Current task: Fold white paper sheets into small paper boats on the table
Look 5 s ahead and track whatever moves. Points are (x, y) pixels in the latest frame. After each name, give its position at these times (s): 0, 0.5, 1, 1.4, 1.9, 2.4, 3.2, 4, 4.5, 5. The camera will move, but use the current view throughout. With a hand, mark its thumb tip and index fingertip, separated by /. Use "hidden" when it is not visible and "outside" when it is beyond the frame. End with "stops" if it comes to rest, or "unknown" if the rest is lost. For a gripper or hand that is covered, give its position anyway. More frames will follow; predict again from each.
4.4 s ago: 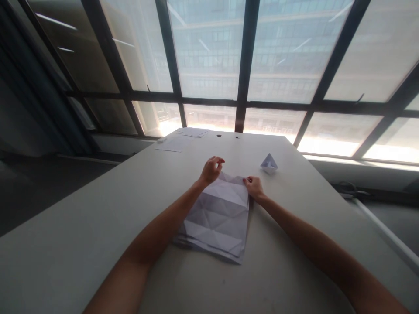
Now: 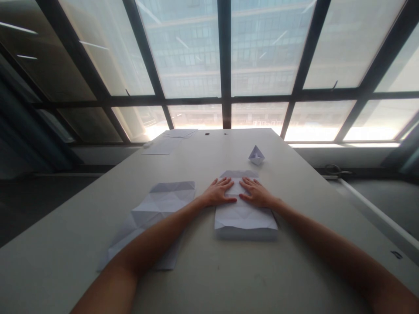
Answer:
creased white paper sheet: (244, 207) (242, 203) (240, 193) (240, 192) (239, 189) (238, 185) (242, 178) (239, 187) (239, 191) (238, 192)
left hand: (236, 200)/(235, 182) (235, 195)/(235, 184) (228, 188)/(234, 187) (229, 186)/(233, 186) (227, 179)/(227, 182) (223, 173)/(222, 179) (226, 182)/(226, 173) (234, 192)/(236, 181) (238, 198)/(239, 184) (235, 191)/(237, 185)
right hand: (240, 196)/(239, 181) (244, 196)/(240, 184) (248, 188)/(242, 186) (248, 186)/(244, 185) (250, 183)/(246, 179) (251, 182)/(253, 184) (256, 177)/(255, 177) (253, 183)/(252, 176) (242, 191)/(240, 179) (241, 192)/(242, 181)

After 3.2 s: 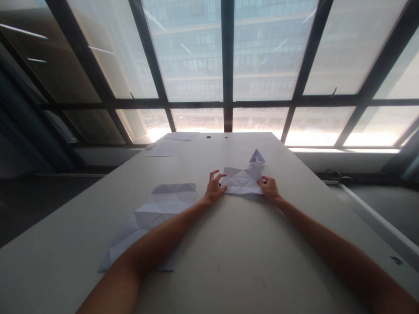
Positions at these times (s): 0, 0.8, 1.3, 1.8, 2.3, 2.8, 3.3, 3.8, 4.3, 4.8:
creased white paper sheet: (242, 181) (240, 190) (239, 194) (239, 195) (239, 198) stops
left hand: (227, 185)/(227, 176) (235, 195)/(236, 185) (238, 201)/(240, 187) (235, 194)/(238, 188) (240, 200)/(241, 186) (240, 201)/(242, 187) unknown
right hand: (256, 181)/(255, 180) (254, 186)/(253, 179) (242, 194)/(240, 182) (242, 196)/(243, 184) (240, 199)/(238, 186) (244, 192)/(246, 183) (247, 191)/(249, 183) (240, 199)/(238, 185) (242, 195)/(241, 185) (247, 192)/(247, 183)

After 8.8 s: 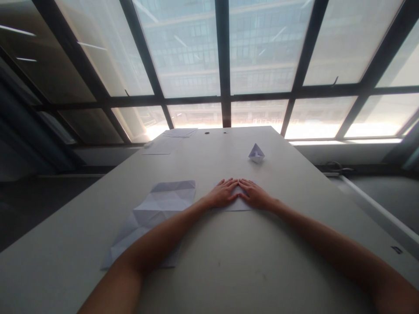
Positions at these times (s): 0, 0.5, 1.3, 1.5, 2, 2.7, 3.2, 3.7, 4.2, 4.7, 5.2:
right hand: (239, 194)/(236, 182) (242, 191)/(241, 180) (241, 192)/(238, 180) (238, 194)/(236, 181) (243, 190)/(243, 179) (247, 187)/(248, 178) (238, 196)/(236, 181) (245, 188)/(246, 178) (247, 186)/(248, 177) (246, 187)/(245, 178) (249, 184)/(248, 177)

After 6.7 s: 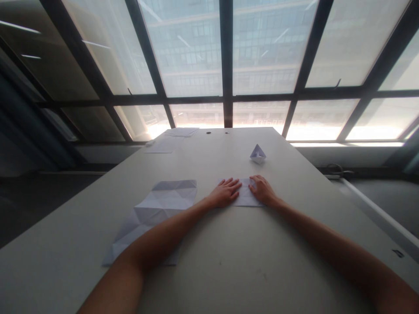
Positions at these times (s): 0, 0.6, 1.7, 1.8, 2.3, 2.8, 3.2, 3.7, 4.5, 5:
creased white paper sheet: (242, 193) (242, 193) (238, 185) (238, 185) (244, 184) (236, 189) (238, 192) (238, 192) (238, 189) (238, 188)
right hand: (251, 185)/(249, 178) (251, 185)/(249, 178) (252, 179)/(253, 174) (251, 181)/(252, 174) (256, 175)/(258, 167) (248, 193)/(236, 186) (241, 195)/(234, 186) (241, 194)/(239, 181) (245, 191)/(239, 184) (242, 191)/(244, 180)

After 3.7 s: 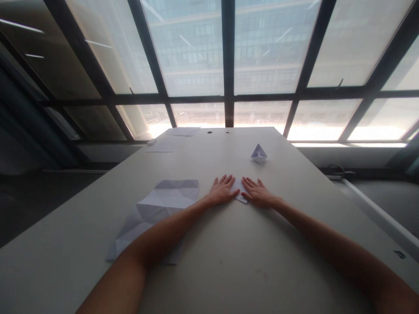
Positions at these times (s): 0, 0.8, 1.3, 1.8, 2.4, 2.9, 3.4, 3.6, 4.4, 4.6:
creased white paper sheet: (238, 191) (238, 188) (239, 188) (239, 188) (240, 189) (240, 189) (240, 188) (239, 188) (244, 184) (246, 182)
left hand: (239, 190)/(236, 178) (236, 188)/(235, 179) (233, 186)/(230, 177) (235, 188)/(235, 179) (238, 191)/(241, 181) (238, 191)/(242, 181) (236, 187)/(239, 183) (233, 179)/(237, 177) (241, 191)/(246, 189) (240, 187)/(242, 190)
right hand: (242, 193)/(239, 181) (245, 191)/(240, 183) (242, 191)/(244, 180) (243, 194)/(240, 182) (241, 201)/(236, 183) (242, 200)/(236, 185) (244, 194)/(238, 195) (247, 191)/(239, 190) (252, 178)/(251, 176) (257, 177)/(256, 173)

